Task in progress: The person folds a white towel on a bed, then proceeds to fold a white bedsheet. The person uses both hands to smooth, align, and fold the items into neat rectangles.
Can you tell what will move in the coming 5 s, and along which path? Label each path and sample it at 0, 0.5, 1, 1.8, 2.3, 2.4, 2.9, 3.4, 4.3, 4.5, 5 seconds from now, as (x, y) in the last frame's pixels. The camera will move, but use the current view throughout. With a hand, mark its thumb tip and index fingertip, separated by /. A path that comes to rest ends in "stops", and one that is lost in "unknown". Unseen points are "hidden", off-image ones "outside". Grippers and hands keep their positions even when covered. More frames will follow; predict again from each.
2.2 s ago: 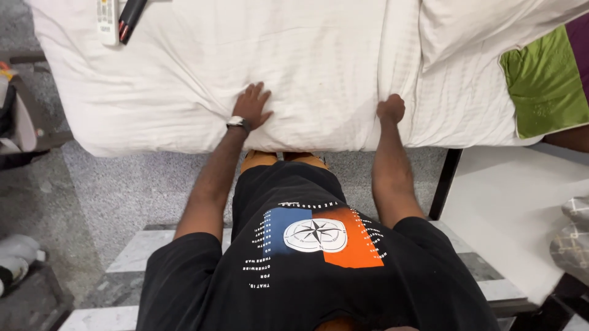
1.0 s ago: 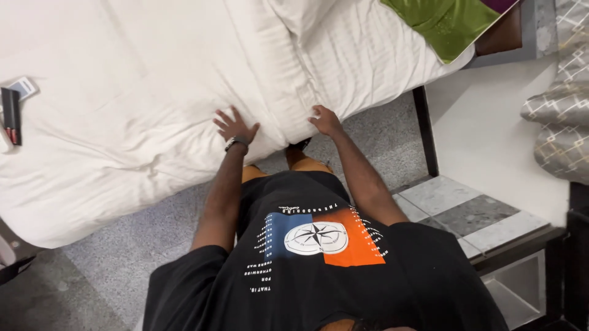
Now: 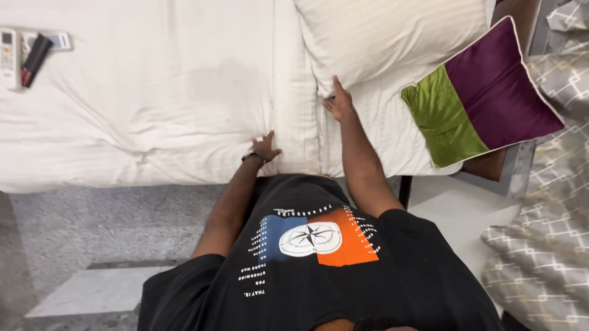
white pillow in striped pillowcase: (387, 35) (403, 37) (309, 106) (218, 117) (198, 126) (199, 126) (192, 89) (212, 96) outside outside (70, 71)
left hand: (283, 152)/(272, 130) (287, 110)/(272, 81) (254, 111)/(221, 94) (226, 138)/(239, 154) (240, 153)/(239, 159) (228, 140)/(227, 139) (209, 87)/(211, 59) (227, 118)/(199, 89) (89, 86)/(97, 78) (114, 89)/(96, 69) (158, 77)/(154, 73)
right hand: (335, 76)/(332, 84) (352, 50)/(363, 60) (282, 96)/(283, 75) (289, 100)/(283, 102) (259, 71)/(262, 47) (259, 66)/(261, 51) (260, 102)/(262, 102) (280, 117)/(284, 120) (100, 142)/(102, 125) (161, 109)/(161, 97) (184, 47)/(177, 28)

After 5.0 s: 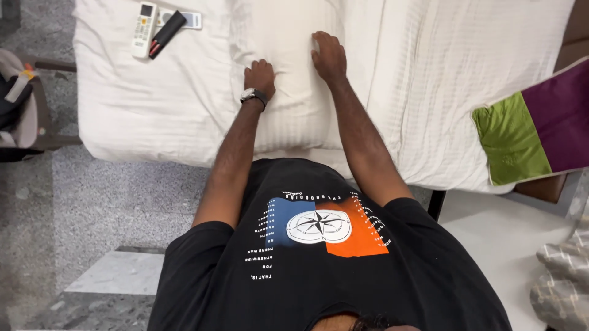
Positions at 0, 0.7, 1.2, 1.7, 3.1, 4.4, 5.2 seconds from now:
white pillow in striped pillowcase: (287, 63) (291, 67) (293, 68) (292, 70) (276, 65) (295, 66) (301, 72)
left hand: (273, 76)/(269, 71) (276, 68)/(272, 50) (269, 65)/(268, 61) (265, 98)/(261, 97) (260, 108)/(259, 102) (253, 24)/(241, 22) (264, 28)/(258, 31)
right hand: (313, 52)/(314, 34) (316, 68)/(316, 61) (324, 75)/(324, 74) (321, 112)/(322, 114) (299, 52)/(313, 48) (307, 109)/(311, 109) (318, 110)/(322, 113)

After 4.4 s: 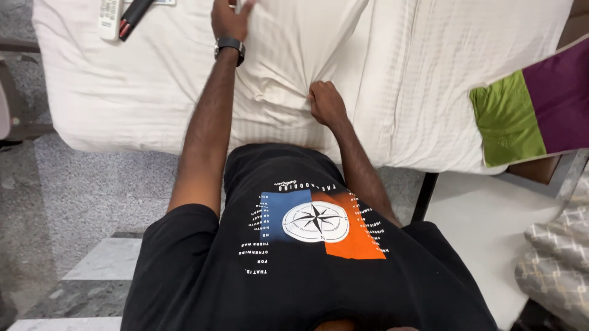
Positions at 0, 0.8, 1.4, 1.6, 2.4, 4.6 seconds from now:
white pillow in striped pillowcase: (294, 48) (302, 54) (295, 49) (300, 43) (312, 36) (285, 25)
left hand: outside (260, 4)/(254, 8) (298, 61)/(297, 60) (297, 60)/(299, 60) unknown
right hand: (309, 95)/(312, 95) (320, 95)/(324, 99) unknown

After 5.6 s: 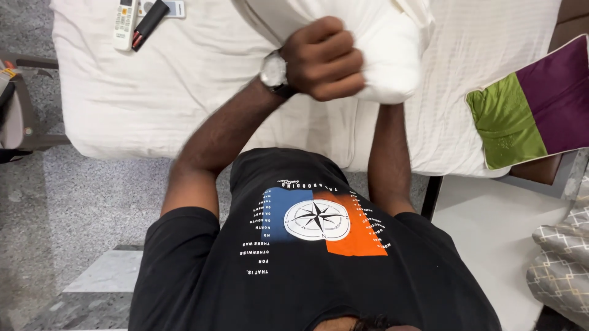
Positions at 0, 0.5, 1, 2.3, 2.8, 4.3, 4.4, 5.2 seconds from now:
white pillow in striped pillowcase: (354, 37) (315, 67) (314, 62) (278, 63) (278, 50) (278, 61) (278, 61) (273, 63)
left hand: (356, 62)/(337, 64) (217, 98)/(209, 82) (273, 79)/(249, 55) (259, 69)/(248, 45) (256, 67)/(251, 56) (243, 59)/(236, 59) (240, 61)/(233, 64) (239, 92)/(236, 93)
right hand: (333, 73)/(347, 52) (295, 125)/(296, 115) (369, 64)/(391, 59) (318, 66)/(323, 60) (312, 53)/(320, 47) (314, 90)/(316, 90) (315, 93)/(317, 93) (297, 57)/(301, 48)

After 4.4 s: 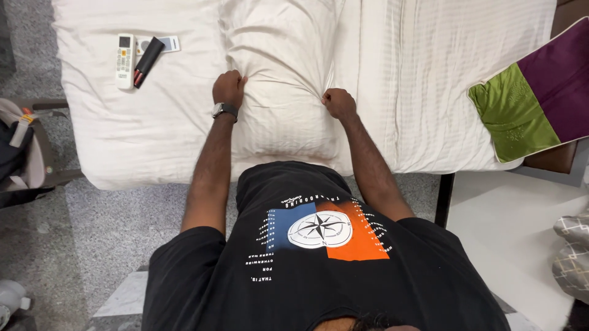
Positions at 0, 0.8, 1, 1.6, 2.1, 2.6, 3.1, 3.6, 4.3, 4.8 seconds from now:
white pillow in striped pillowcase: (283, 74) (279, 77) (282, 75) (291, 76) (285, 79) (286, 80) (284, 81) (291, 75) (301, 76) (296, 75)
left hand: (247, 78)/(240, 82) (248, 109)/(246, 109) (258, 83)/(253, 87) (259, 65)/(261, 66) (249, 104)/(247, 103) (284, 122)/(280, 77) (283, 118)/(275, 93) (279, 108)/(266, 82) (280, 104)/(265, 84) (249, 73)/(254, 65)
right hand: (322, 101)/(325, 100) (302, 68)/(305, 58) (305, 61)/(308, 61) (314, 91)/(318, 90) (329, 67)/(338, 59) (337, 99)/(337, 101) (336, 108)/(332, 116) (315, 84)/(315, 80) (356, 89)/(371, 85) (339, 107)/(345, 110)

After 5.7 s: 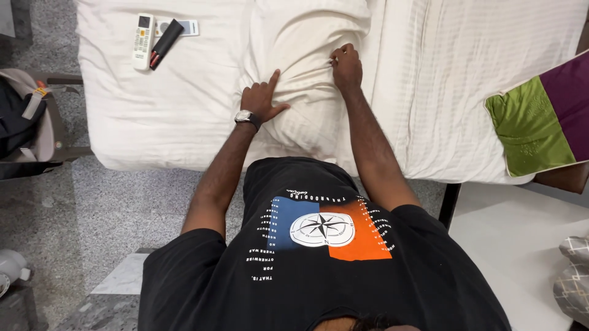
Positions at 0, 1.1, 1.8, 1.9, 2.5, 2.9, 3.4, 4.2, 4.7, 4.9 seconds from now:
white pillow in striped pillowcase: (304, 69) (301, 74) (306, 72) (306, 71) (309, 66) (310, 66) (305, 69) (303, 63) (289, 73) (269, 74)
left hand: (290, 108)/(275, 68) (287, 112)/(275, 98) (277, 70)/(271, 59) (274, 67)/(272, 68) (264, 94)/(265, 95) (283, 65)/(269, 50) (260, 79)/(260, 80) (288, 86)/(252, 59) (251, 50)/(261, 51) (220, 60)/(218, 45)
right hand: (334, 63)/(333, 58) (321, 79)/(325, 66) (328, 99)/(326, 100) (327, 97)/(326, 97) (323, 87)/(345, 77) (324, 86)/(350, 77) (334, 94)/(339, 97) (328, 72)/(333, 72) (294, 64)/(300, 53) (307, 81)/(314, 68)

